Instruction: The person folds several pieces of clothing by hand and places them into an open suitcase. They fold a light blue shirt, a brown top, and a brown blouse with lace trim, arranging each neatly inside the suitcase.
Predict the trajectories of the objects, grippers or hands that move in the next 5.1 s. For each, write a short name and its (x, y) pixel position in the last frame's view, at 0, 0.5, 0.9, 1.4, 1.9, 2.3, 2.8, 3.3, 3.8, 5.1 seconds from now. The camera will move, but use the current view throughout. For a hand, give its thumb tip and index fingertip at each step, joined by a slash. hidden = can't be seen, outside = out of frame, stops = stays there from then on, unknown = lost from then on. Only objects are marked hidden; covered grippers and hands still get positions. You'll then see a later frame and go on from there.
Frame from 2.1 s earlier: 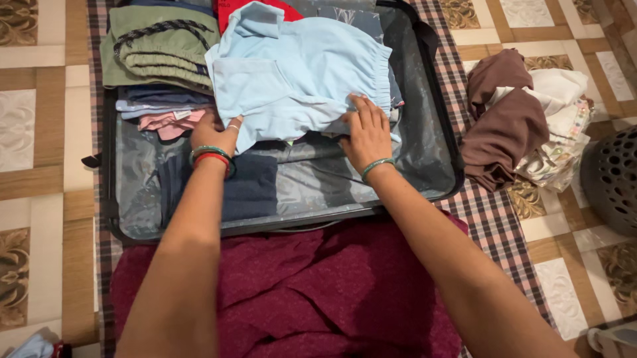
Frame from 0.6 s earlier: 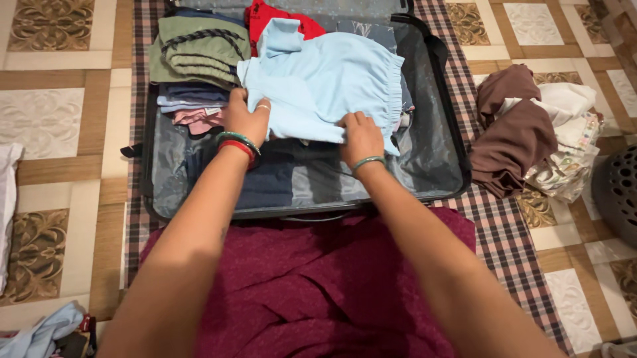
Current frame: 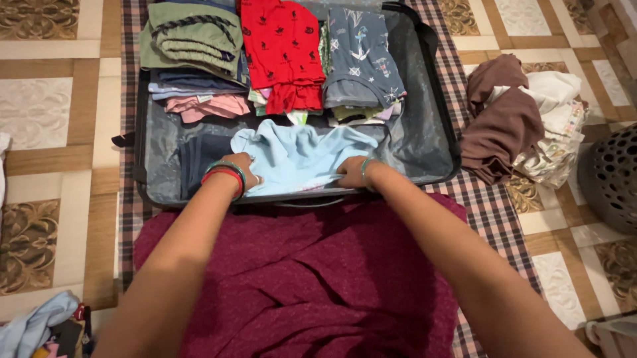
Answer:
light blue shirt: (302, 156) (317, 158) (322, 157) (317, 149) (312, 155) (310, 155) (304, 153) (314, 157) (297, 156) (321, 146)
left hand: (264, 181)/(251, 159) (291, 148)/(286, 131) (272, 131)/(277, 126) (271, 143)/(281, 137) (269, 158)/(264, 155) (285, 181)/(287, 162) (286, 190)/(285, 159) (292, 164)/(287, 154) (332, 152)/(335, 152) (327, 169)/(328, 155)
right hand: (338, 186)/(338, 180) (369, 157)/(382, 140) (375, 130)/(377, 122) (392, 135)/(389, 130) (385, 141)/(383, 140) (363, 164)/(361, 157) (379, 135)/(374, 131) (386, 143)/(381, 136) (377, 154)/(372, 142) (387, 149)/(391, 137)

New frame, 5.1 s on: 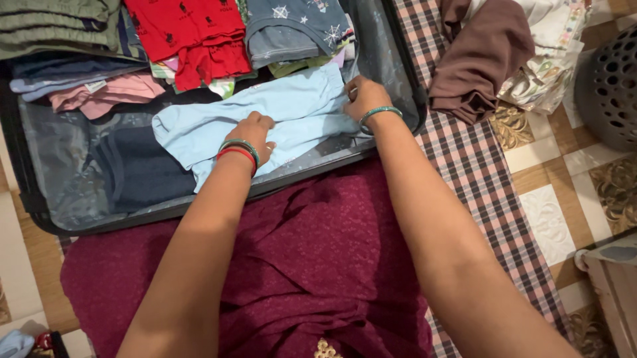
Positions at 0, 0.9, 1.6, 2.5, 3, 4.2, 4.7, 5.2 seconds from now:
light blue shirt: (261, 117) (263, 119) (245, 132) (246, 125) (260, 121) (249, 119) (219, 130) (220, 138)
left hand: (273, 146)/(272, 128) (272, 131)/(271, 116) (218, 162)/(197, 134) (213, 149)/(207, 155) (274, 136)/(269, 124) (304, 101)/(302, 102) (159, 94)/(208, 99) (173, 130)/(151, 120)
right hand: (345, 107)/(348, 91) (339, 102)/(338, 87) (282, 120)/(275, 109) (238, 157)/(251, 156) (344, 89)/(351, 70) (321, 99)/(338, 81) (206, 138)/(213, 99) (266, 114)/(271, 99)

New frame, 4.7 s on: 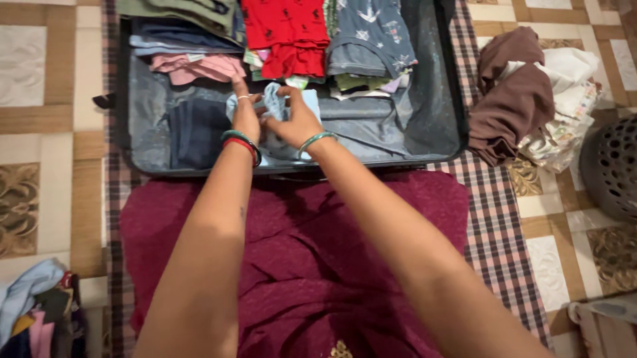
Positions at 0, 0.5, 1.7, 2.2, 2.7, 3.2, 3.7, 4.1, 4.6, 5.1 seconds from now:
light blue shirt: (274, 121) (268, 130) (297, 112) (309, 108) (326, 107) (379, 2) outside (370, 4) (375, 9) (372, 18)
left hand: (233, 79)/(266, 95) (235, 112)/(217, 100) (281, 85)/(295, 85) (265, 71)/(297, 74) (280, 53)/(301, 62) outside (353, 26)/outside outside outside outside
right hand: (267, 122)/(279, 93) (312, 119)/(318, 108) (324, 57)/(320, 59) (362, 61)/(356, 66) (347, 113)/(346, 104) outside (409, 11)/outside (379, 0)/outside (356, 21)/outside (371, 14)/outside

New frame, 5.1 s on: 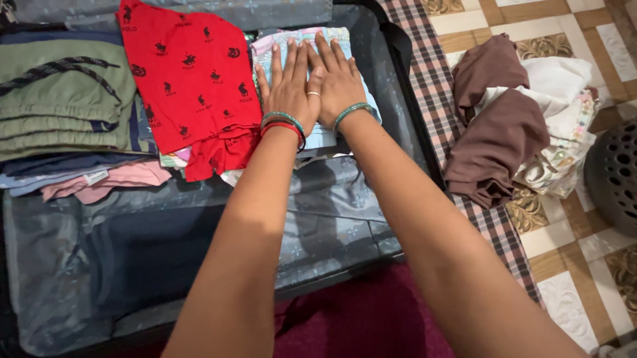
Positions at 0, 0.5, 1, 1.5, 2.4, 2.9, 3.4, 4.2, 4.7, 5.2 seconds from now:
left hand: (318, 72)/(302, 41) (328, 75)/(303, 45) (317, 74)/(300, 47) (295, 72)/(283, 48) (313, 136)/(300, 99) (317, 120)/(302, 92) (316, 116)/(301, 91) (219, 208)/(220, 194) (163, 284)/(127, 241) (161, 293)/(131, 256)
right hand: (307, 84)/(309, 45) (303, 88)/(307, 44) (301, 83)/(304, 46) (305, 78)/(301, 48) (306, 142)/(305, 94) (307, 135)/(307, 89) (304, 132)/(306, 87) (227, 208)/(214, 187) (187, 266)/(180, 238) (196, 269)/(185, 246)

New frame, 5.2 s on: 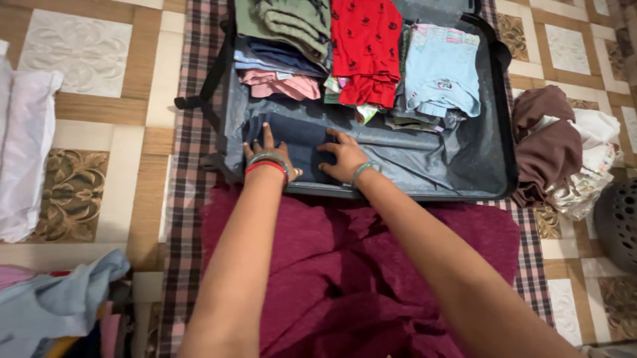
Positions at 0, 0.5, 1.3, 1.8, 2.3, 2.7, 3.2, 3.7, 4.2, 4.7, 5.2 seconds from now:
brown top with gathered elastic: (547, 159) (547, 159) (547, 159) (547, 159) (547, 159) (554, 151) (540, 150) (555, 105) (446, 117) (388, 139) (361, 146)
left hand: (300, 173)/(281, 141) (303, 173)/(284, 143) (324, 157)/(310, 138) (427, 128)/(425, 114) (522, 129)/(529, 118) (518, 142)/(519, 129) (513, 146)/(512, 137) (516, 90)/(503, 108) (417, 96)/(404, 78) (360, 127)/(352, 107) (331, 129)/(327, 107)
right hand: (323, 169)/(319, 149) (326, 165)/(322, 149) (327, 142)/(324, 132) (432, 117)/(427, 105) (536, 123)/(536, 112) (499, 149)/(512, 135) (533, 158)/(532, 151) (609, 102)/(593, 92) (486, 104)/(457, 98) (379, 152)/(398, 116) (389, 143)/(385, 135)

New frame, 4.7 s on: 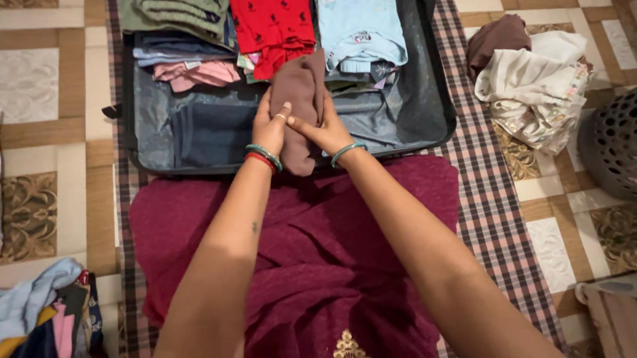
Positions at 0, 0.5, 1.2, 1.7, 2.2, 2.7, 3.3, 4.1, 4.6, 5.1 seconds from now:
brown top with gathered elastic: (300, 107) (290, 122) (302, 120) (313, 123) (316, 118) (314, 118) (295, 121) (248, 116) (260, 115) (251, 112)
left hand: (285, 104)/(276, 87) (264, 113)/(256, 93) (274, 110)/(269, 102) (292, 139)/(281, 124) (295, 149)/(286, 139) (289, 136)/(275, 114) (230, 112)/(204, 105) (311, 128)/(306, 124) (324, 145)/(326, 142) (328, 135)/(332, 126)
right hand: (293, 122)/(313, 84) (323, 114)/(322, 108) (331, 105)/(333, 90) (363, 102)/(364, 92) (311, 155)/(310, 142) (310, 157)/(321, 139) (370, 110)/(386, 98) (320, 134)/(321, 124) (350, 121)/(348, 115) (350, 126)/(357, 119)

